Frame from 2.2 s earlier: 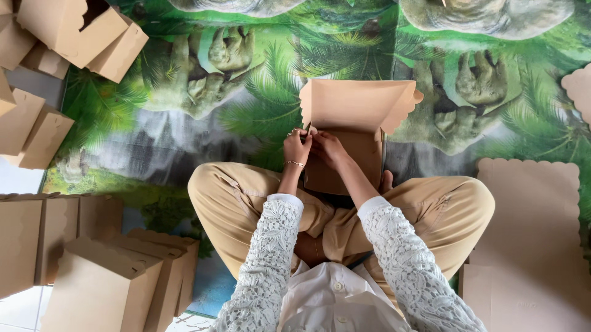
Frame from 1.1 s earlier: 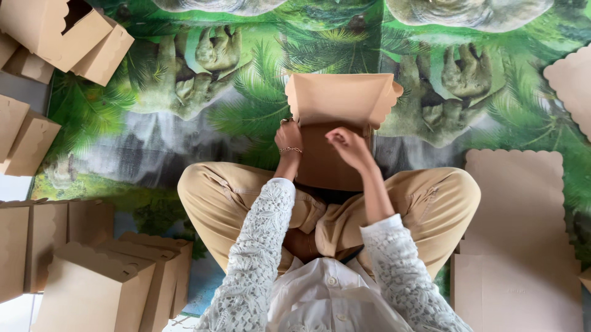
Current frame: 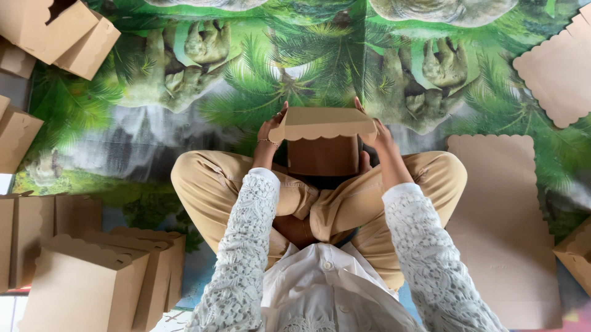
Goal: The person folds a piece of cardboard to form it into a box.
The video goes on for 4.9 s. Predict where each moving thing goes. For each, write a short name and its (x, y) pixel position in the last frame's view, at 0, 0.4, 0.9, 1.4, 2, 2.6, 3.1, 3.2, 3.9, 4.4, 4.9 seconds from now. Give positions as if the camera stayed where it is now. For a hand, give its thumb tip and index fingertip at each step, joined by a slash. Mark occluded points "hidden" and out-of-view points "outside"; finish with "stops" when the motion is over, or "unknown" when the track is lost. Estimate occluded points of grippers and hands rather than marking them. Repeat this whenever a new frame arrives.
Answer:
brown cardboard box with scalloped lid: (322, 136) (319, 153) (314, 126) (309, 124) (307, 118) (307, 111) (307, 106) (307, 104) (302, 96) stops
left hand: (280, 127)/(287, 101) (275, 119)/(268, 114) (288, 125)/(277, 107) (274, 139)/(262, 129) (277, 140)/(274, 137) (291, 153)/(297, 123) (294, 147)/(305, 118) (291, 131)/(306, 115) (285, 135)/(270, 110) (280, 132)/(280, 103) (282, 134)/(282, 106)
right hand: (362, 133)/(361, 97) (376, 116)/(379, 108) (332, 121)/(347, 110) (343, 132)/(350, 132) (335, 135)/(340, 135) (323, 150)/(316, 122) (324, 144)/(311, 114) (326, 136)/(311, 113) (336, 132)/(332, 104) stops

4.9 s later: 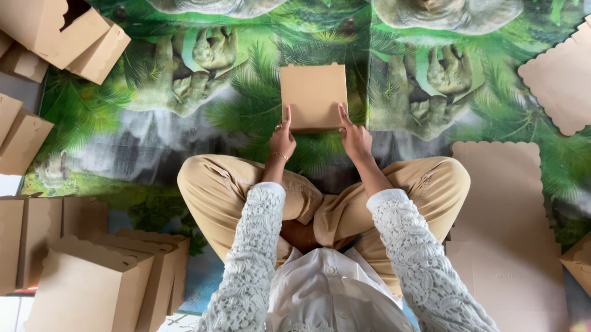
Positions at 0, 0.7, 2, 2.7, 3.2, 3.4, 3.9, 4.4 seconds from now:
brown cardboard box with scalloped lid: (314, 97) (314, 140) (330, 160) (322, 153) (322, 158) (321, 160) (323, 157) (325, 157)
left hand: (290, 133)/(290, 105) (306, 149)/(297, 134) (334, 118)/(332, 117) (328, 127)/(325, 128) (314, 133)/(313, 132) (308, 127)/(309, 128) (314, 122)/(314, 125) (320, 124)/(318, 128)
right hand: (342, 130)/(340, 104) (362, 134)/(357, 115) (352, 111)/(348, 112) (336, 116)/(335, 118) (341, 119)/(339, 121) (345, 130)/(342, 125) (327, 121)/(327, 120) (334, 125)/(329, 122)

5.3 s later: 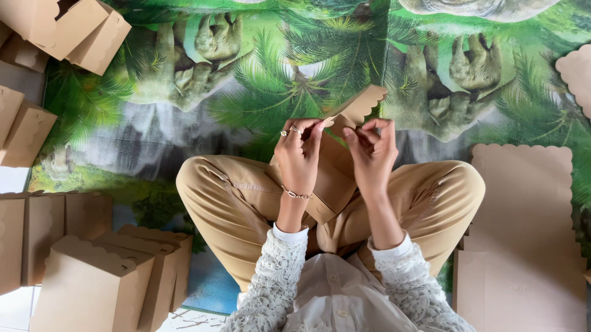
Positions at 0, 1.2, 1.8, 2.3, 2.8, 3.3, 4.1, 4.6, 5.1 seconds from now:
left hand: (318, 123)/(320, 122) (324, 140)/(317, 145) (325, 144)/(320, 146) (324, 113)/(321, 114) (322, 104)/(314, 113) (325, 106)/(316, 114) (327, 120)/(319, 125) (321, 124)/(316, 126) (319, 127)/(310, 131)
right hand: (353, 130)/(365, 130) (341, 142)/(335, 146) (341, 144)/(335, 149) (343, 110)/(338, 119) (338, 103)/(333, 107) (340, 109)/(329, 115) (338, 122)/(331, 123) (337, 126)/(330, 129) (341, 130)/(334, 129)

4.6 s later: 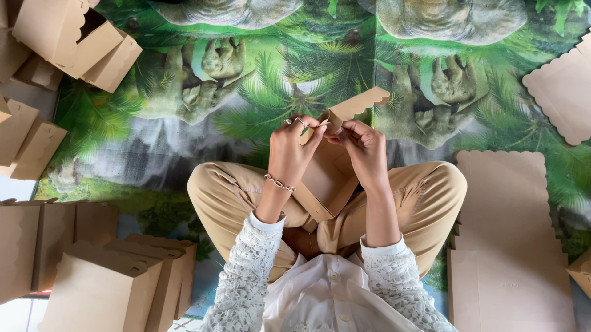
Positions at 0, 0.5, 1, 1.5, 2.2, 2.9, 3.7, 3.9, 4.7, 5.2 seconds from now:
brown cardboard box with scalloped lid: (330, 159) (328, 160) (328, 161) (326, 162) (323, 160) (318, 156) (317, 155) (327, 149) (319, 134) (297, 108)
left hand: (322, 128)/(318, 130) (320, 131)/(312, 135) (321, 134)/(316, 135) (321, 138)/(317, 139) (320, 147)/(333, 120) (311, 143)/(308, 134) (306, 139)/(307, 139) (307, 143)/(307, 133) (263, 92)/(261, 95) (275, 84)/(250, 68)
right hand: (336, 129)/(330, 132) (340, 132)/(333, 132) (333, 136)/(328, 140) (334, 138)/(329, 137) (327, 135)/(323, 138) (317, 135)/(313, 136) (318, 135)/(312, 133) (308, 141)/(307, 128) (372, 121)/(382, 103) (354, 109)/(355, 96)

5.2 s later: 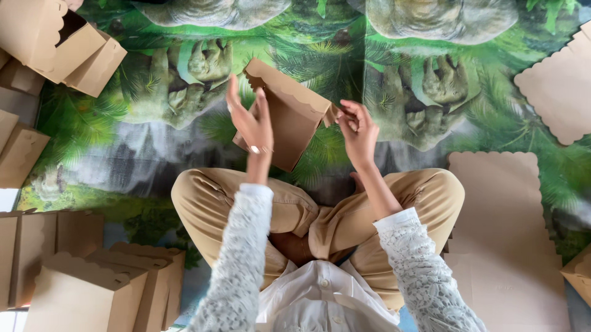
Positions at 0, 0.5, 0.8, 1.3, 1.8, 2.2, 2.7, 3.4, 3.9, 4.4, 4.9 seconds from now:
left hand: (260, 90)/(233, 74) (316, 123)/(316, 122) (314, 125)/(318, 128) (315, 130)/(315, 132) (313, 132)/(310, 134) (318, 133)/(313, 134) (319, 133)/(316, 134) (312, 131)/(312, 129) (311, 130)/(313, 128) (314, 123)/(309, 128) (299, 143)/(304, 160)
right hand: (343, 115)/(343, 101) (336, 118)/(331, 114) (338, 121)/(334, 116) (325, 125)/(328, 110) (325, 131)/(332, 119) (330, 125)/(330, 122) (330, 124)/(331, 122) (329, 124)/(327, 122) (326, 128)/(319, 123) (341, 131)/(326, 120) (328, 116)/(333, 111)

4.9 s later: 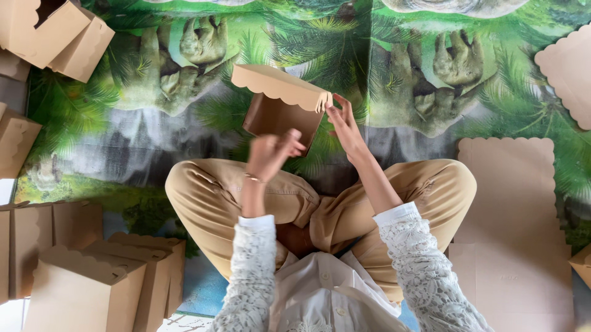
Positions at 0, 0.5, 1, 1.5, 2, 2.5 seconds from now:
brown cardboard box with scalloped lid: (283, 105) (282, 108) (290, 110) (305, 114) (306, 114) (302, 117)
left hand: (296, 131)/(302, 150) (257, 71)/(248, 73) (267, 118)/(250, 100) (277, 122)/(266, 123) (277, 128)/(259, 129) (315, 145)/(303, 152)
right hand: (327, 101)/(333, 95) (326, 101)/(331, 98) (306, 135)/(326, 115) (318, 120)/(345, 106) (328, 126)/(347, 111) (323, 132)/(344, 112)

